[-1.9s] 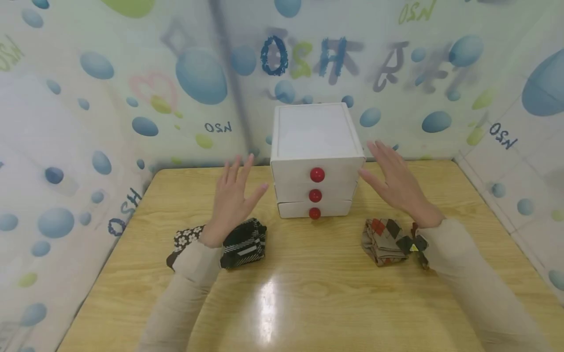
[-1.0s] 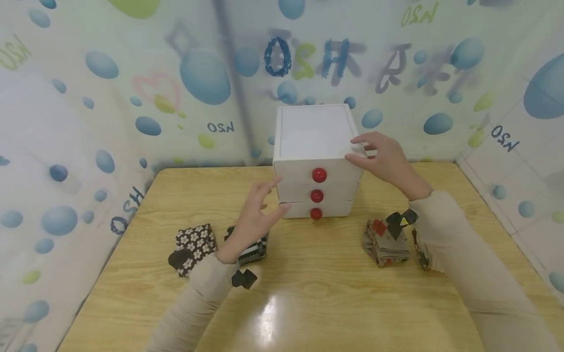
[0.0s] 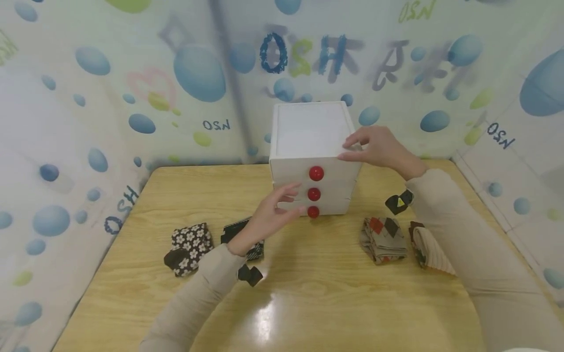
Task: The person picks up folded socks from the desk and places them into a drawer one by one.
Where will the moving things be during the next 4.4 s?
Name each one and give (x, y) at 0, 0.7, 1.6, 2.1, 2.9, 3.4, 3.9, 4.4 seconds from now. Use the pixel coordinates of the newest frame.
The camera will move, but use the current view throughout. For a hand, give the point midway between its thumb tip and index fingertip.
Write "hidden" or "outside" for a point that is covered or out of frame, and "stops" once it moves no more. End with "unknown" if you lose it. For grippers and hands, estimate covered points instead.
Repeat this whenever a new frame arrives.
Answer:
white drawer with red knob: (316, 170) (316, 170) (316, 171) (316, 171) (317, 171) (317, 172) (317, 176) (319, 182)
left hand: (298, 195) (304, 180) (312, 175) (313, 174) (313, 174) (312, 176) (313, 181) (315, 188)

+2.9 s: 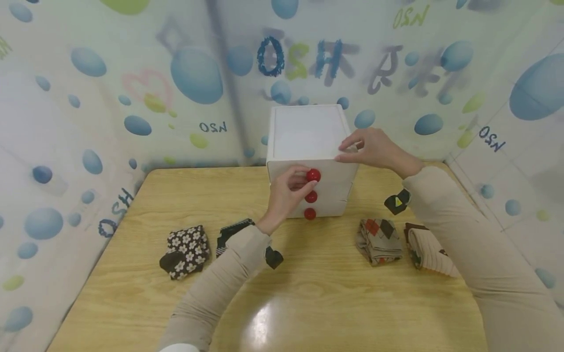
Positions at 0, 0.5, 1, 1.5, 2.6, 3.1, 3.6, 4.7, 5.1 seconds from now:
white drawer with red knob: (314, 173) (313, 175) (314, 178) (315, 184) (319, 211) (320, 222) (321, 230) (322, 238) (322, 238)
left hand: (310, 177) (309, 179) (309, 183) (311, 191) (315, 223) (316, 236) (316, 244) (316, 252) (314, 253)

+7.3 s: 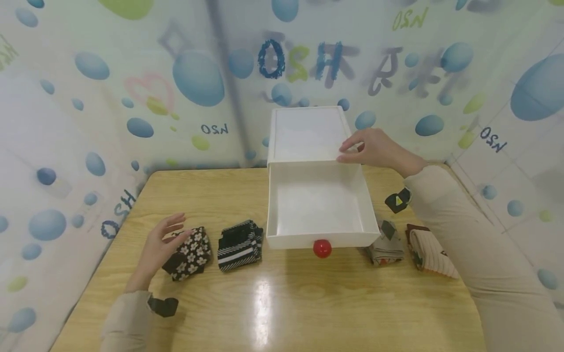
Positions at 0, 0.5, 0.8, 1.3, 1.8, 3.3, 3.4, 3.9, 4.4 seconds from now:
left hand: (182, 222) (180, 227) (176, 228) (179, 231) stops

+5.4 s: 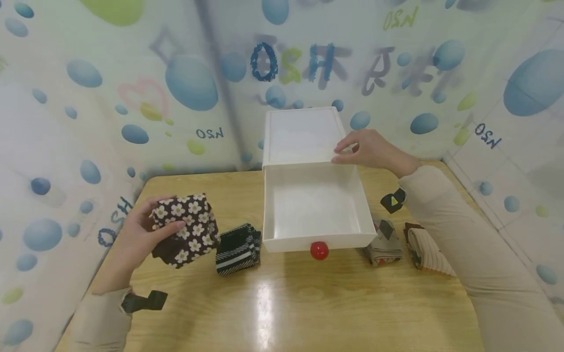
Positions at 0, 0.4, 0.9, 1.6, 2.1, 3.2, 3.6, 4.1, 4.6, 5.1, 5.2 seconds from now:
dark floral folded socks: (186, 230) (196, 212) (227, 192) (275, 184) (303, 195) (335, 197) (336, 198) (337, 204) (337, 206) stops
left hand: (174, 209) (185, 190) (220, 165) (273, 161) (301, 176) (329, 178) (326, 177) (326, 184) (327, 188) (327, 182) (326, 182)

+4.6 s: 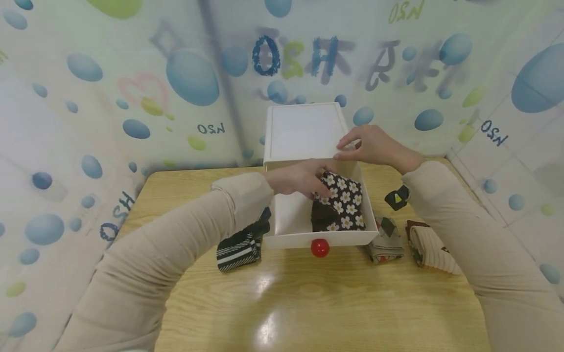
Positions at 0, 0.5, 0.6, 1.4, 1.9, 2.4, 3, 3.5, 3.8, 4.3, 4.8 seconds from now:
left hand: (328, 185) (329, 180) (328, 179) (321, 173) (305, 155) (274, 168) (238, 176) (232, 194) (235, 204) (233, 212) (230, 218)

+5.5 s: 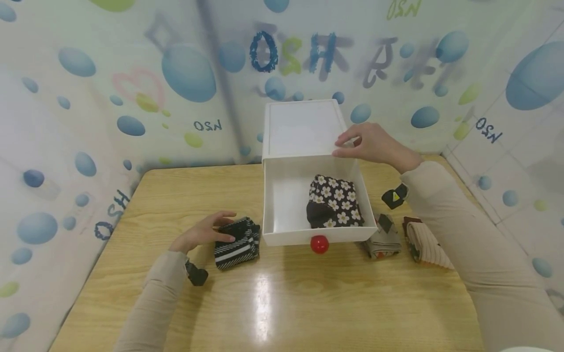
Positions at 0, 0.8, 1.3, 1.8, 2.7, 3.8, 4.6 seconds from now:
black striped folded socks: (237, 243) (237, 244) (237, 245) (237, 246) (232, 241) (215, 219) (216, 207)
left hand: (230, 226) (233, 229) (232, 233) (230, 233) (226, 226) (204, 203) (203, 187)

